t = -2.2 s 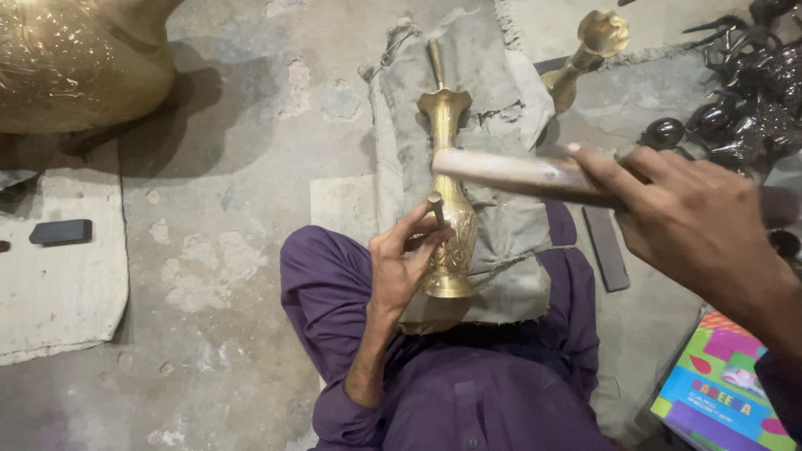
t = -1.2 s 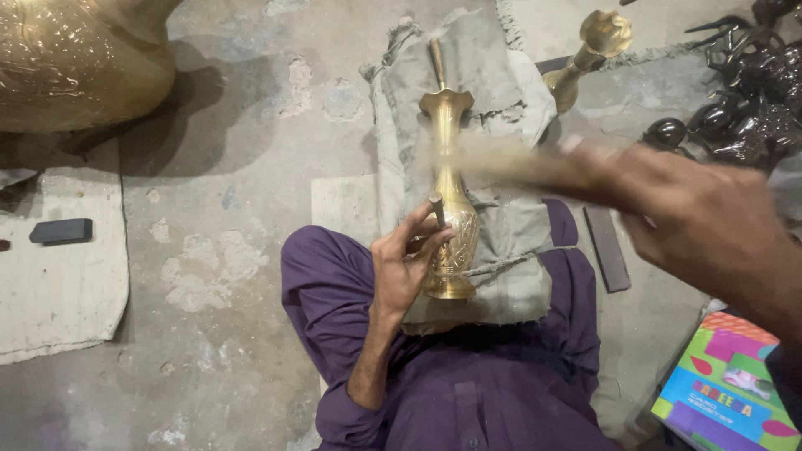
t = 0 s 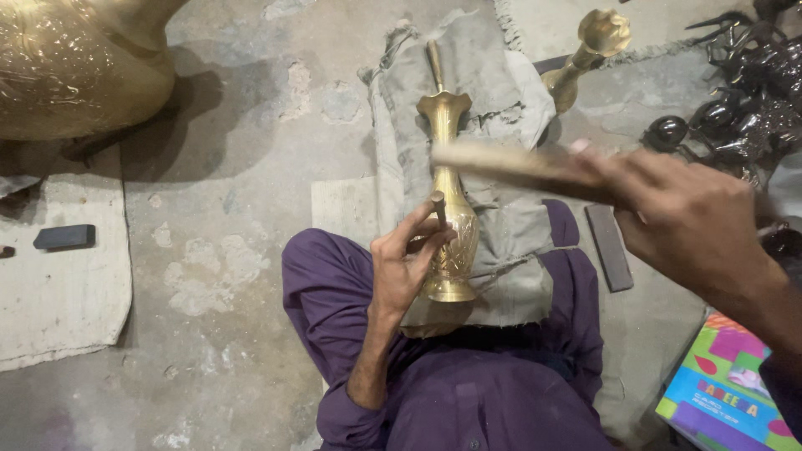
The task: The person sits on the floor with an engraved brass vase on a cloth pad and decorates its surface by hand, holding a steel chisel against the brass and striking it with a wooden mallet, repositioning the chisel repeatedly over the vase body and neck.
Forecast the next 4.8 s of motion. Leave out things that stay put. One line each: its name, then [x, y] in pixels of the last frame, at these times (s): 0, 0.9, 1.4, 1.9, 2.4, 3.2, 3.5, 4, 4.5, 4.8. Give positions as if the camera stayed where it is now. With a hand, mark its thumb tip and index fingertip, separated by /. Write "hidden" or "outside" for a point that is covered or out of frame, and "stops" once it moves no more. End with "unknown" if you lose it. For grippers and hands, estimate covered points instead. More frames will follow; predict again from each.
flat wooden mallet stick: [595, 179] [612, 174] [597, 155] [598, 182] [607, 184] [608, 176] [602, 178] [603, 191] [609, 192] [609, 182]
right hand: [615, 200]/[587, 153] [618, 188]/[576, 153] [619, 198]/[587, 144] [620, 191]/[586, 152] [629, 178]/[590, 153] [632, 173]/[585, 143] [623, 184]/[578, 142] [636, 192]/[590, 162] [634, 193]/[586, 145] [640, 181]/[582, 145]

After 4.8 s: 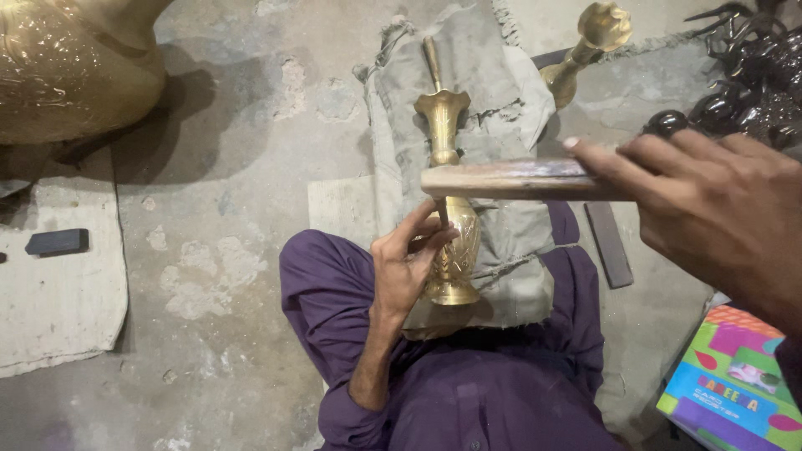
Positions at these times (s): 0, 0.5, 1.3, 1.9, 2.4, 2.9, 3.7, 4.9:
flat wooden mallet stick: [610, 180] [609, 185] [606, 176] [600, 181] [609, 184] [610, 185] [612, 180] [603, 149]
right hand: [642, 179]/[583, 143] [640, 176]/[579, 147] [647, 183]/[590, 143] [627, 185]/[589, 150] [640, 184]/[581, 143] [639, 180]/[586, 147] [647, 180]/[589, 145] [632, 184]/[589, 130]

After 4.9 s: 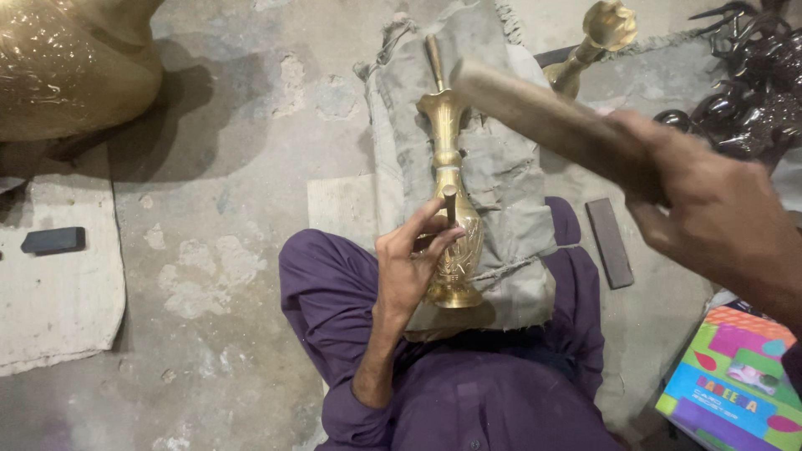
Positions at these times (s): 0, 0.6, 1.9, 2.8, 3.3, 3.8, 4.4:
flat wooden mallet stick: [608, 150] [609, 190] [608, 190] [616, 162] [613, 155] [608, 153] [616, 187]
right hand: [637, 186]/[594, 131] [628, 188]/[580, 148] [632, 188]/[584, 157] [652, 182]/[593, 138] [654, 187]/[604, 133] [645, 188]/[598, 133] [651, 188]/[589, 139]

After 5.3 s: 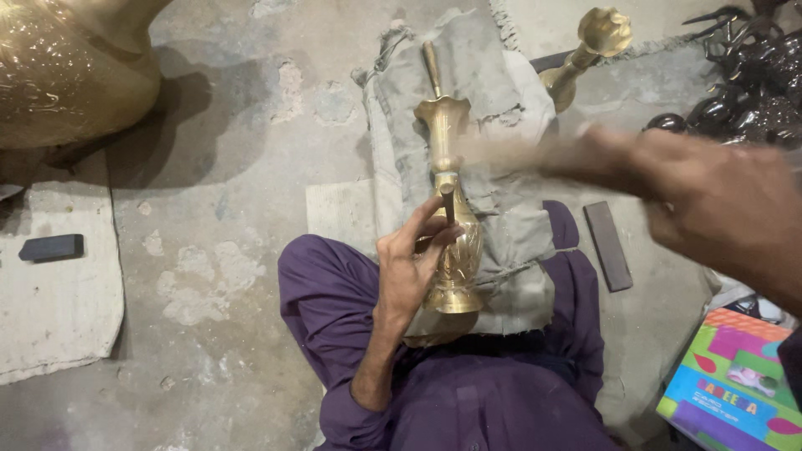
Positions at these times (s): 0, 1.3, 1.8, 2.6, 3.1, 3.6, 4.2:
flat wooden mallet stick: [620, 167] [610, 181] [612, 171] [621, 167] [609, 190] [623, 153] [623, 170]
right hand: [645, 185]/[597, 137] [639, 181]/[590, 135] [635, 181]/[584, 136] [649, 184]/[596, 143] [651, 196]/[597, 161] [649, 174]/[597, 129] [662, 184]/[606, 132]

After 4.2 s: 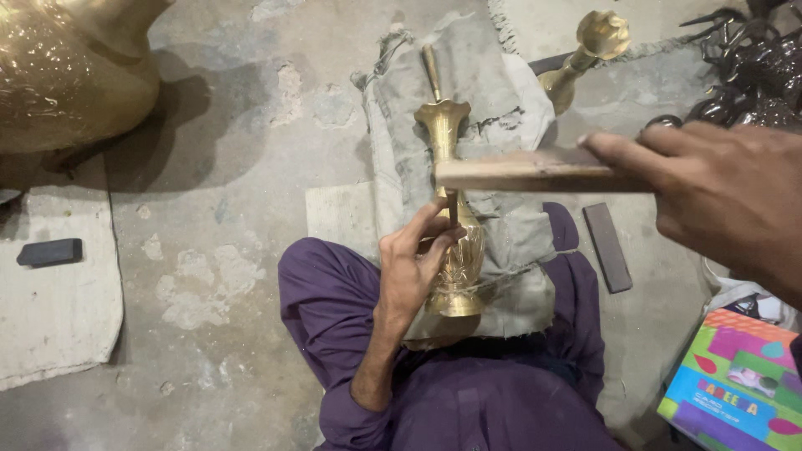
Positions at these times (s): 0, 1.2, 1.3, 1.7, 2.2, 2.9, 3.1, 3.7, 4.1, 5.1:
flat wooden mallet stick: [623, 172] [614, 148] [613, 183] [610, 163] [611, 178] [607, 126] [616, 156] [603, 126] [615, 170] [608, 144]
right hand: [662, 185]/[606, 134] [627, 170]/[599, 120] [633, 175]/[596, 143] [640, 176]/[600, 127] [649, 186]/[600, 148] [639, 167]/[605, 102] [657, 167]/[603, 119] [632, 167]/[597, 114] [643, 172]/[599, 137] [641, 174]/[594, 135]

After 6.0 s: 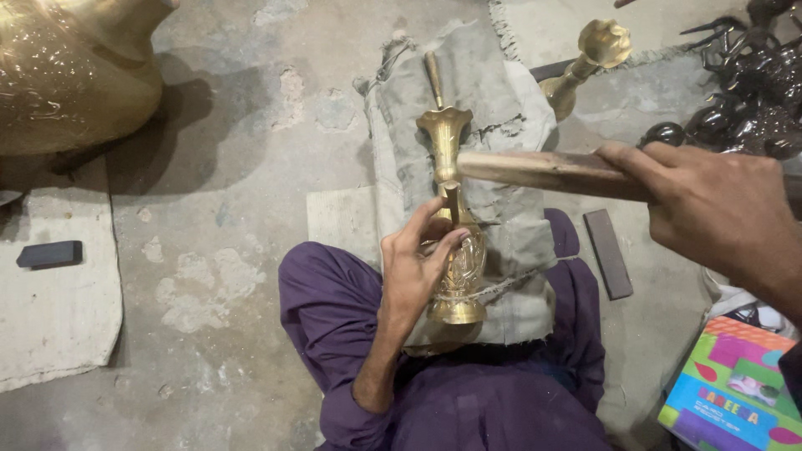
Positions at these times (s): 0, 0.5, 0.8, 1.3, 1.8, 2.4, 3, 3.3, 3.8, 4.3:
flat wooden mallet stick: [620, 178] [619, 167] [619, 161] [617, 161] [610, 164] [606, 154] [611, 152] [605, 143] [617, 159] [610, 127]
right hand: [660, 190]/[610, 147] [659, 171]/[602, 134] [655, 169]/[605, 125] [644, 162]/[593, 137] [644, 161]/[579, 138] [643, 159]/[588, 118] [647, 165]/[597, 115] [636, 169]/[602, 119] [650, 166]/[603, 122] [635, 162]/[609, 100]

